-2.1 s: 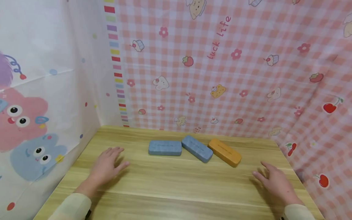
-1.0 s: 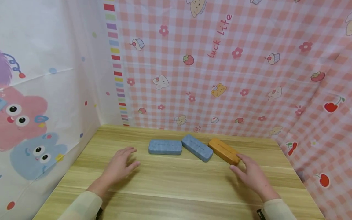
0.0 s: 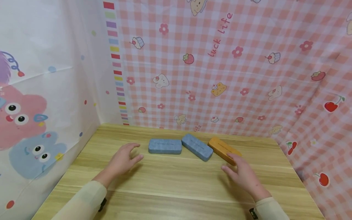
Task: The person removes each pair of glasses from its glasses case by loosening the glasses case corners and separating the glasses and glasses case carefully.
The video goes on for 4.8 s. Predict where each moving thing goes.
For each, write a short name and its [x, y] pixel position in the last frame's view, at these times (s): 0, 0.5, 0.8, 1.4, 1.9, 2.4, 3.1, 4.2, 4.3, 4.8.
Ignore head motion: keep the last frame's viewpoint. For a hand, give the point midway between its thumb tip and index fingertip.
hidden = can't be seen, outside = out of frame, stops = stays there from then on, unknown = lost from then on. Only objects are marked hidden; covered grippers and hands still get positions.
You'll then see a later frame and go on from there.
left hand: [142, 148] [145, 147] [146, 146] [151, 145] [153, 144] [157, 143] [156, 143] [155, 143] [154, 144] [154, 147]
right hand: [222, 157] [217, 157] [212, 157] [202, 157] [196, 161] [192, 163] [181, 150] [179, 147] [179, 147] [180, 151]

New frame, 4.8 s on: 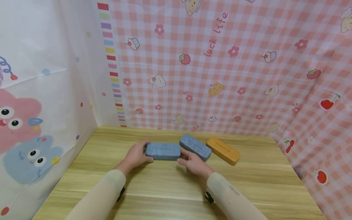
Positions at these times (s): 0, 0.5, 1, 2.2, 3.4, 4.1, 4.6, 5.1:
blue glasses case: [163, 151] [164, 158] [163, 162] [165, 167] stops
left hand: [152, 148] [152, 154] [152, 158] [154, 163] stops
right hand: [178, 152] [180, 160] [180, 164] [182, 169] [170, 165] stops

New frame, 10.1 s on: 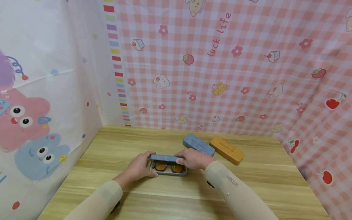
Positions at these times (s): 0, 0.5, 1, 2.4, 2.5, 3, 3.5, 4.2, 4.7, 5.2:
right hand: [174, 156] [175, 153] [176, 152] [182, 154] stops

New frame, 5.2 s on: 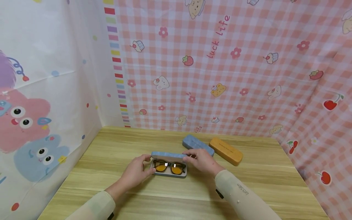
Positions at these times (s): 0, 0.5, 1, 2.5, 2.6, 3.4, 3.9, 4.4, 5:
left hand: [154, 160] [155, 161] [158, 162] [169, 164] stops

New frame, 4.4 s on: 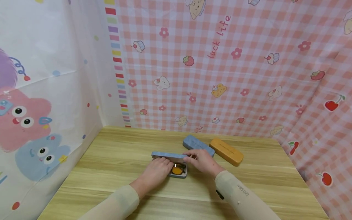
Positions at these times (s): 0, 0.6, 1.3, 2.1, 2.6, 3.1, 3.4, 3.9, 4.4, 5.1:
sunglasses with orange lenses: [173, 168] [173, 169] [173, 169] [173, 169] [172, 169] [171, 169] [170, 170] [168, 173] [167, 176] [165, 179]
left hand: [169, 164] [170, 163] [170, 163] [169, 164] [169, 165] [168, 165] [168, 165] [166, 166] [164, 169] [164, 173]

